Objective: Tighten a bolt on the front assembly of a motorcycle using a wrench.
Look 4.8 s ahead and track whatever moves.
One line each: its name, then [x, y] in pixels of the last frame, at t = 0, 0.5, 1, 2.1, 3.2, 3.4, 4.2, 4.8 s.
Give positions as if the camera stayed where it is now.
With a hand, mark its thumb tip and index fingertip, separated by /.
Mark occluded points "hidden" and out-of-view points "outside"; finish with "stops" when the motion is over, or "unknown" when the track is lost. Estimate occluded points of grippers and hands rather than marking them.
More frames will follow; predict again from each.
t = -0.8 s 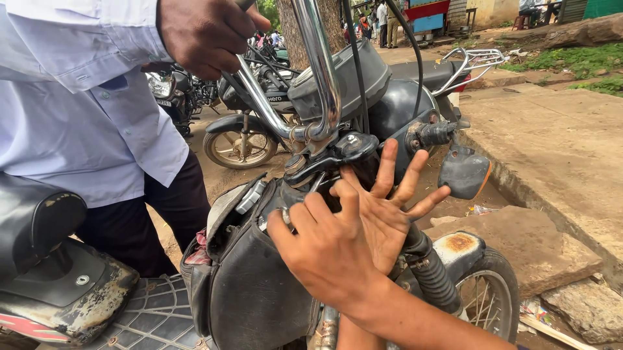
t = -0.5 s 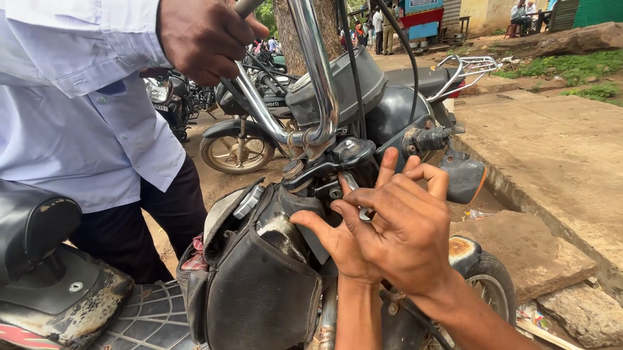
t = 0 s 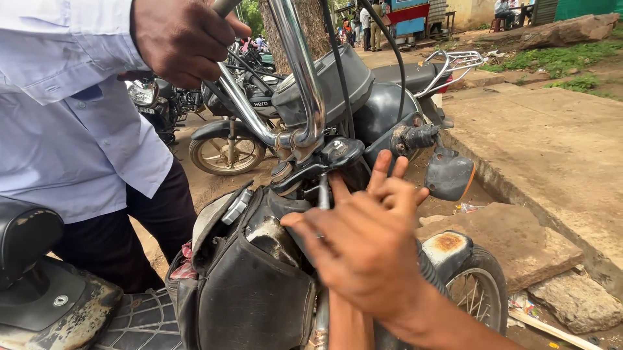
silver metal wrench: [324, 197] [304, 203] [301, 201] [306, 195] [310, 185] [316, 187] [345, 193] [344, 195]
left hand: [218, 61]/[195, 56] [216, 66]/[194, 59] [211, 68]/[196, 60] [216, 62]/[192, 56] [214, 66]/[194, 57] [217, 65]/[193, 54] [212, 64]/[198, 53] [212, 67]/[223, 57]
right hand: [288, 230]/[300, 231] [288, 233]/[296, 220] [276, 232]/[293, 226] [287, 232]/[307, 223] [268, 231]/[292, 219] [280, 217]/[304, 213] [307, 207]/[329, 195] [309, 195]/[335, 190]

